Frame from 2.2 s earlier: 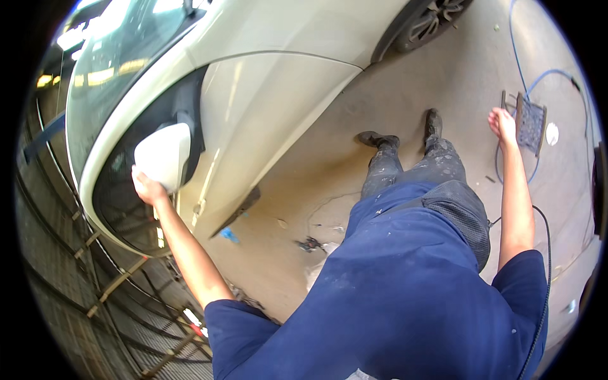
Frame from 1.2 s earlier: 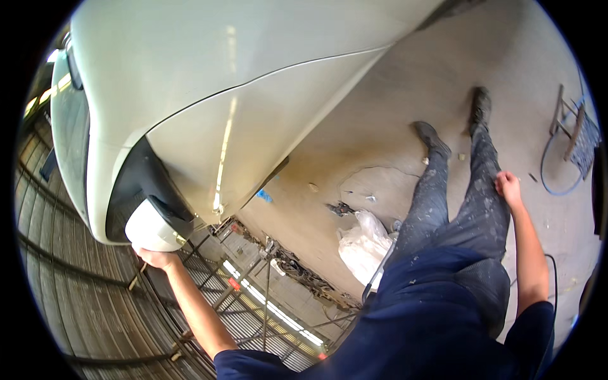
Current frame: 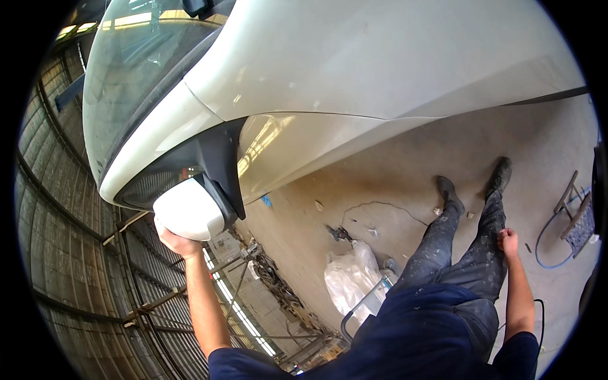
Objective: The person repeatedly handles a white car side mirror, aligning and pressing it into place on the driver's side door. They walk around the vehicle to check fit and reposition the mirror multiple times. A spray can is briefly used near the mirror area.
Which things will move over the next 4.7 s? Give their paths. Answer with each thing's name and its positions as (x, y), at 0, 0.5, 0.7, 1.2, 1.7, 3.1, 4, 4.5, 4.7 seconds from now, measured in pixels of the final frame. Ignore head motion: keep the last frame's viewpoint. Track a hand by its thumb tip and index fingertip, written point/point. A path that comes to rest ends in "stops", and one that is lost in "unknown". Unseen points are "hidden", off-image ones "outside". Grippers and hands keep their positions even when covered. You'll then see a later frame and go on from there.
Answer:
white car side mirror: (189, 210) (186, 210) (183, 209) (178, 213) (178, 212) (194, 213) (200, 203) (192, 213) (186, 226)
left hand: (163, 221)/(170, 207) (161, 223)/(167, 206) (158, 224)/(164, 207) (159, 222)/(154, 209) (160, 222)/(154, 208) (176, 219)/(171, 210) (165, 218)/(165, 206) (176, 222)/(162, 216) (205, 233)/(176, 237)
right hand: (503, 231)/(501, 232) (500, 230)/(498, 233) (501, 231)/(499, 234) (502, 237)/(499, 238) (501, 236)/(499, 237) (506, 230)/(504, 231) (536, 198)/(534, 199) (540, 204)/(538, 202) (543, 213)/(541, 212)

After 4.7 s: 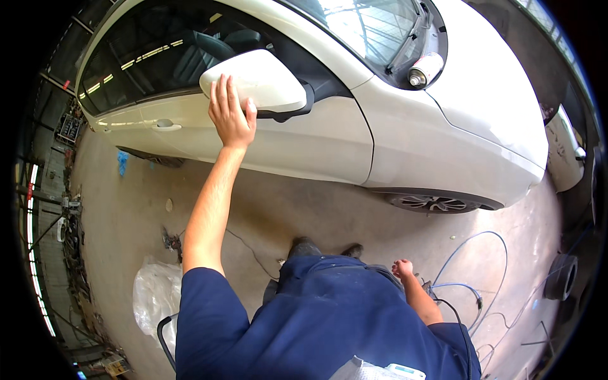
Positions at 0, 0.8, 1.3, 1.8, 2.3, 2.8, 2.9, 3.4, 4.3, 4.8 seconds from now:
white car side mirror: (255, 82) (244, 80) (243, 74) (253, 76) (257, 78) (259, 82) (259, 84) (261, 85) (254, 99) (252, 101)
left hand: (250, 99)/(234, 76) (230, 92)/(225, 66) (221, 82)/(223, 70) (219, 87)/(235, 70) (216, 90)/(234, 70) (217, 100)/(234, 79) (224, 104)/(243, 86) (235, 109)/(254, 94) (201, 89)/(197, 82) (202, 89)/(197, 82)
right hand: (396, 262)/(394, 261) (371, 226)/(369, 228) (360, 234)/(357, 235) (357, 229)/(355, 230) (357, 218)/(354, 219) (360, 218)/(357, 219) (360, 218)/(357, 220) (360, 219)/(358, 221) (339, 117)/(335, 113) (386, 81)/(382, 75)

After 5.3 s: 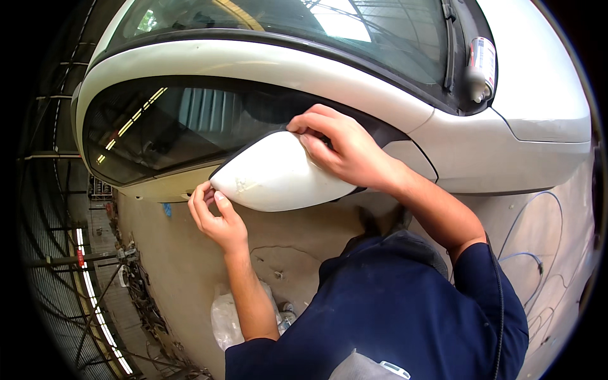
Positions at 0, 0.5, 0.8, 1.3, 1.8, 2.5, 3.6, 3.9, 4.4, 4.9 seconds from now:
white car side mirror: (282, 173) (282, 171) (284, 170) (281, 164) (288, 169) (290, 160) (288, 164) (280, 167) (275, 174) (275, 181)
left hand: (218, 195)/(208, 184) (222, 198)/(207, 186) (222, 192)/(208, 183) (229, 200)/(217, 187) (234, 199)/(223, 179) (240, 207)/(238, 197) (249, 208)/(223, 189) (242, 210)/(218, 190) (213, 189)/(212, 170) (198, 195)/(213, 186)
right hand: (309, 139)/(298, 132) (307, 134)/(303, 131) (317, 130)/(305, 132) (322, 128)/(306, 129) (330, 110)/(322, 108) (350, 106)/(341, 97) (346, 111)/(342, 105) (353, 117)/(348, 105) (310, 175)/(307, 133) (311, 198)/(307, 136)

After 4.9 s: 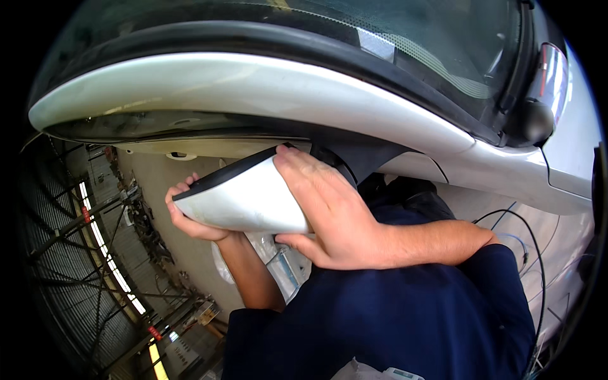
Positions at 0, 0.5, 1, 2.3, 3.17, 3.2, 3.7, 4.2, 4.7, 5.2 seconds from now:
white car side mirror: (249, 197) (258, 196) (261, 191) (234, 196) (229, 197) (229, 196) (234, 195) (236, 192) (242, 194) (235, 195)
left hand: (169, 206)/(183, 191) (172, 210)/(187, 193) (190, 202)/(201, 188) (184, 199)/(198, 187) (185, 202)/(197, 187) (185, 202)/(197, 187) (183, 199)/(195, 186) (183, 193)/(196, 184) (175, 193)/(193, 183) (179, 198)/(192, 186)
right hand: (289, 235)/(284, 159) (297, 235)/(291, 159) (268, 234)/(307, 159) (249, 238)/(306, 166) (238, 231)/(285, 157) (239, 230)/(284, 155) (241, 224)/(285, 157) (242, 225)/(304, 159) (252, 223)/(303, 168) (248, 228)/(282, 157)

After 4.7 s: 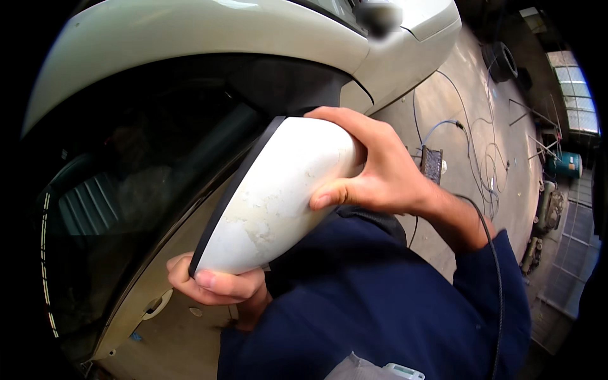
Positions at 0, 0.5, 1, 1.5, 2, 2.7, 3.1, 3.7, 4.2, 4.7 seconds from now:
white car side mirror: (275, 192) (271, 197) (265, 202) (269, 205) (294, 170) (327, 112) (334, 112) (334, 106) (344, 129) (347, 150)
left hand: (198, 276)/(205, 262) (207, 279)/(207, 266) (202, 282)/(208, 267) (195, 285)/(202, 266) (198, 290)/(201, 261) (367, 133)/(322, 103) (374, 132)/(328, 110) (378, 127)/(328, 109) (385, 145)/(337, 125) (368, 142)/(357, 138)
right hand: (310, 210)/(304, 122) (313, 213)/(286, 116) (295, 222)/(283, 118) (310, 221)/(298, 129) (364, 152)/(336, 106) (370, 61)/(365, 48) (375, 65)/(368, 52) (378, 65)/(369, 52) (386, 63)/(377, 56) (393, 78)/(381, 66)

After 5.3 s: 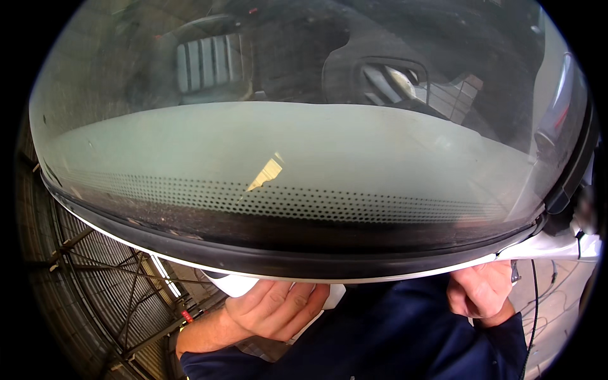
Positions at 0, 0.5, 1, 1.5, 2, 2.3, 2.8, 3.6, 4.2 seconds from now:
white car side mirror: (271, 290) (277, 298) (259, 275) (243, 252) (249, 254) (249, 259) (283, 290) (272, 273) (262, 295)
left hand: (310, 294)/(314, 281) (312, 294)/(325, 286) (335, 307)/(340, 289) (311, 281)/(315, 271) (325, 284)/(322, 266) (306, 284)/(317, 272) (276, 283)/(302, 293) (274, 283)/(270, 266) (269, 302)/(256, 291)
right hand: (465, 270)/(454, 263) (468, 271)/(457, 266) (486, 270)/(474, 260) (478, 252)/(464, 241) (481, 240)/(469, 234) (456, 243)/(449, 234) (364, 273)/(364, 269) (404, 226)/(405, 221) (402, 228)/(402, 224)

